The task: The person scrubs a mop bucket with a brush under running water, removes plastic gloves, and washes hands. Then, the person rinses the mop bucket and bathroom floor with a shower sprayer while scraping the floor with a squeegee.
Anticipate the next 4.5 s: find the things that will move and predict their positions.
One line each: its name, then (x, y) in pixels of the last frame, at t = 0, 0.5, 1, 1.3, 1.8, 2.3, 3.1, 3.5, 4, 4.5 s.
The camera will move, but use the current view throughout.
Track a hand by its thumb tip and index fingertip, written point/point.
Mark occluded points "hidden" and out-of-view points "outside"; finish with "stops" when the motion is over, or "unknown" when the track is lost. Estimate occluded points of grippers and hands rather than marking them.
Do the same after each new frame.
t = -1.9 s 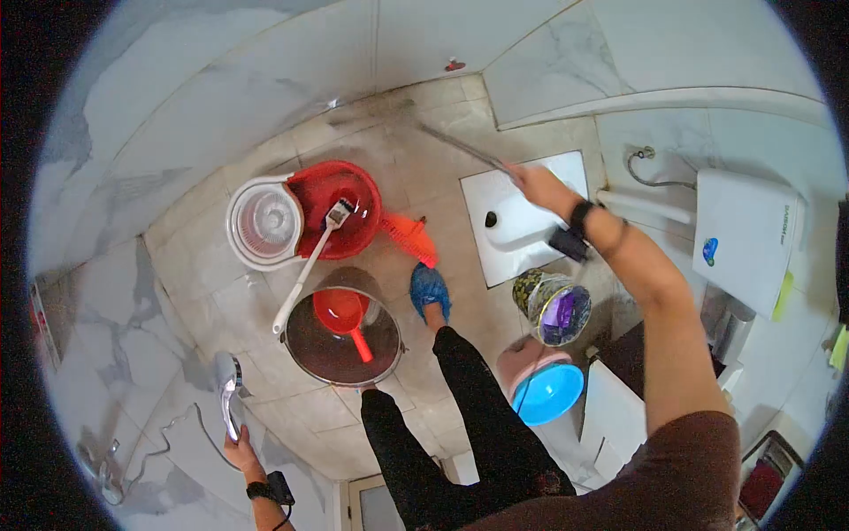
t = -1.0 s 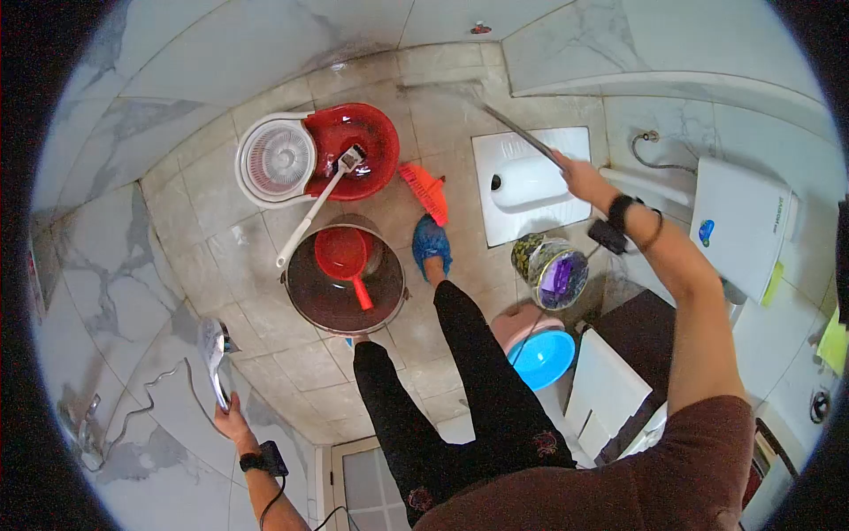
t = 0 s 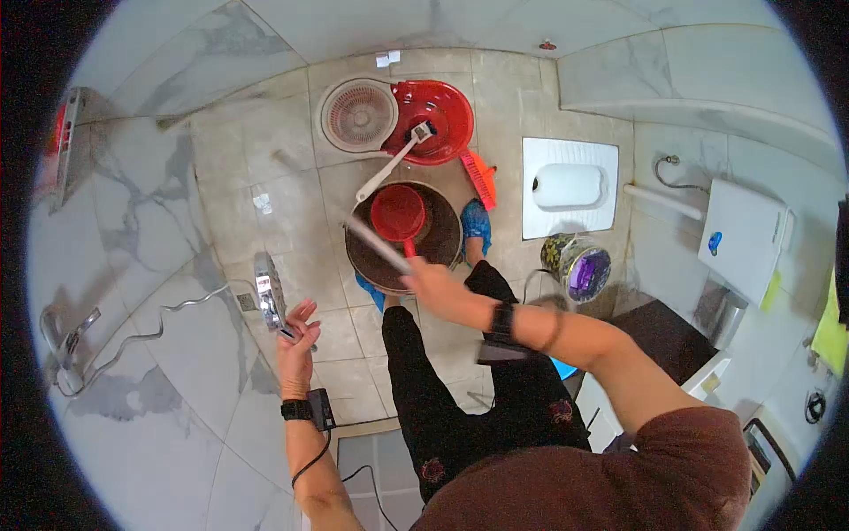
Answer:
long-handled floor squeegee: (356, 226) (253, 284) (275, 262) (269, 261) (260, 250) (268, 258) (269, 250) (266, 245) (261, 246) (245, 220)
chrome shower sprayer: (271, 300) (293, 291) (270, 293) (265, 288) (259, 283) (262, 274) (264, 270) (264, 271) (256, 273) (233, 259)
red mop bucket with white spinner: (397, 119) (397, 119) (397, 121) (402, 110) (491, 149) (535, 190) (534, 172) (525, 105) (467, 109) (439, 140)
white long-handled scrub brush: (394, 161) (394, 161) (390, 161) (404, 150) (567, 125) (610, 179) (584, 161) (526, 140) (474, 148) (455, 165)
left hand: (317, 331)/(306, 331) (325, 327)/(314, 320) (316, 322)/(306, 320) (311, 317)/(300, 316) (303, 320)/(291, 317) (304, 319)/(294, 312) (307, 316)/(294, 308) (309, 314)/(301, 308) (301, 318)/(288, 310) (293, 302)/(278, 299)
right hand: (413, 281)/(413, 261) (352, 296)/(357, 295) (400, 155)/(395, 145) (411, 141)/(411, 136) (548, 154)/(540, 147) (595, 200)/(589, 194) (574, 173)/(572, 170) (536, 135)/(539, 132) (480, 141)/(481, 139) (468, 168)/(463, 140)

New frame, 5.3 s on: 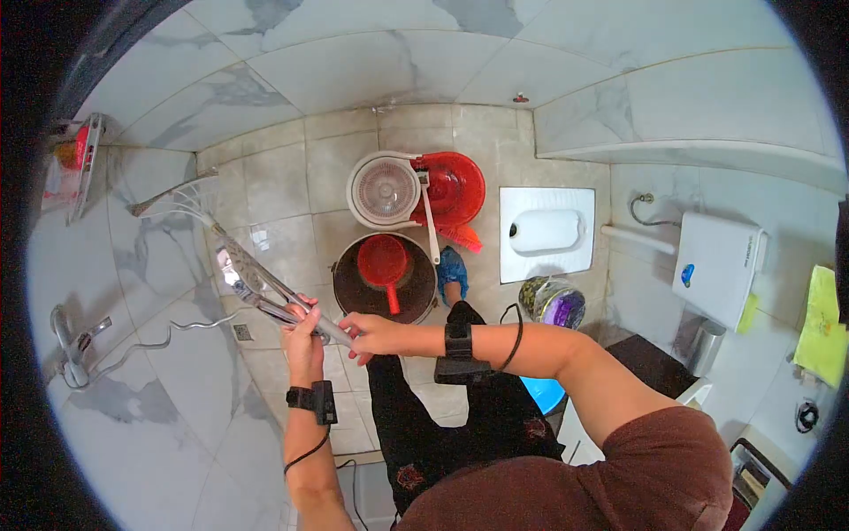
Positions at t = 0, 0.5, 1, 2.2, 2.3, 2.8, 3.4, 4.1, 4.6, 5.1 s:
long-handled floor squeegee: (231, 240) (284, 214) (379, 125) (520, 174) (527, 154) (541, 235) (544, 210) (540, 225) (506, 150) (396, 158)
chrome shower sprayer: (248, 287) (274, 285) (265, 316) (273, 321) (272, 323) (275, 321) (273, 316) (274, 321) (268, 318) (262, 323)
left hand: (318, 313)/(303, 317) (326, 326)/(312, 331) (311, 346)/(300, 346) (318, 345)/(298, 332) (317, 349)/(298, 335) (316, 348)/(300, 334) (316, 351)/(299, 337) (315, 352)/(299, 337) (308, 353)/(293, 339) (299, 354)/(288, 342)
right hand: (352, 344)/(344, 329) (374, 267)/(379, 259) (424, 143)/(421, 136) (568, 201)/(559, 189) (573, 184)/(566, 175) (572, 274)/(568, 260) (566, 255)/(566, 245) (558, 276)/(559, 264) (544, 192)/(541, 180) (388, 200)/(391, 197)

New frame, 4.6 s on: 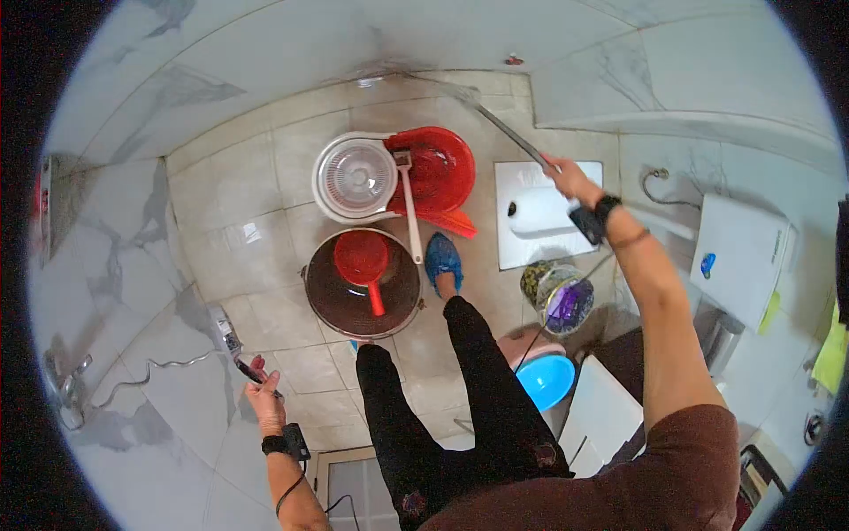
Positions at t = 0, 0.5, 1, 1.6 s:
long-handled floor squeegee: (495, 122) (357, 142) (299, 185) (289, 208)
right hand: (544, 172)/(540, 157) (352, 193)/(356, 189) (335, 200)/(338, 191) (315, 245)/(320, 246)

